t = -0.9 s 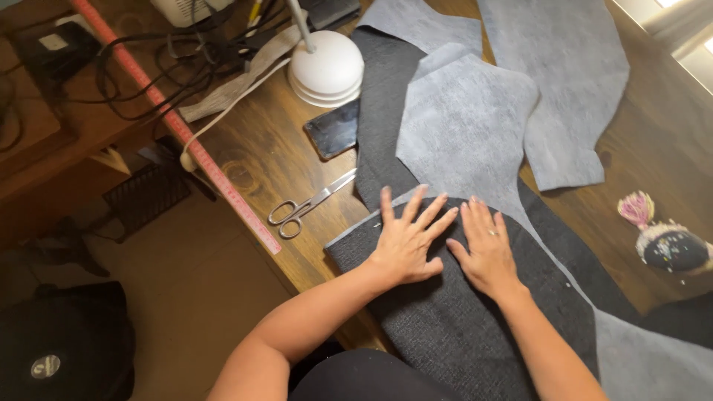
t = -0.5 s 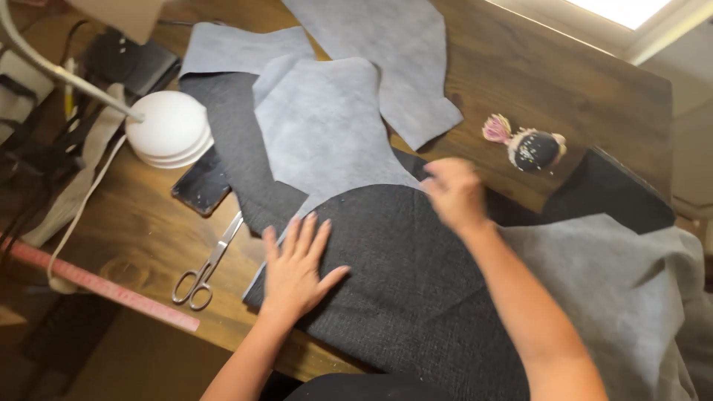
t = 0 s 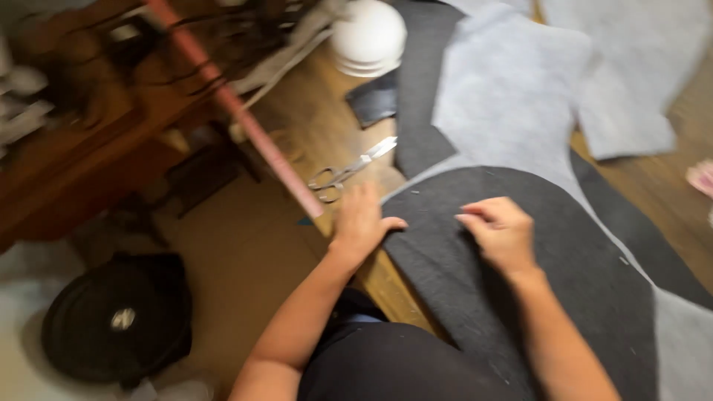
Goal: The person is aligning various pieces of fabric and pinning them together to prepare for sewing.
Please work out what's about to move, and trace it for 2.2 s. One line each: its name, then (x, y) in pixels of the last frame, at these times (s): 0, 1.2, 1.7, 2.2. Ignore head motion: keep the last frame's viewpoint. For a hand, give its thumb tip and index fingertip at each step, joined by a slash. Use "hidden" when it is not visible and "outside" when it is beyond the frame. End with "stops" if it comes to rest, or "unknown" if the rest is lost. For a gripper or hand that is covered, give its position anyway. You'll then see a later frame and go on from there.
small sewing pin: (458, 217) (396, 209) (394, 211) (401, 205)
dark gray curved fabric piece: (535, 284) (500, 280) (503, 284) (509, 281)
left hand: (407, 229)/(374, 191) (375, 218)/(375, 214) (381, 218)/(384, 201) (391, 213)/(397, 203)
right hand: (462, 218)/(464, 210) (398, 205)/(406, 209) (398, 203)/(404, 205) (406, 200)/(408, 203)

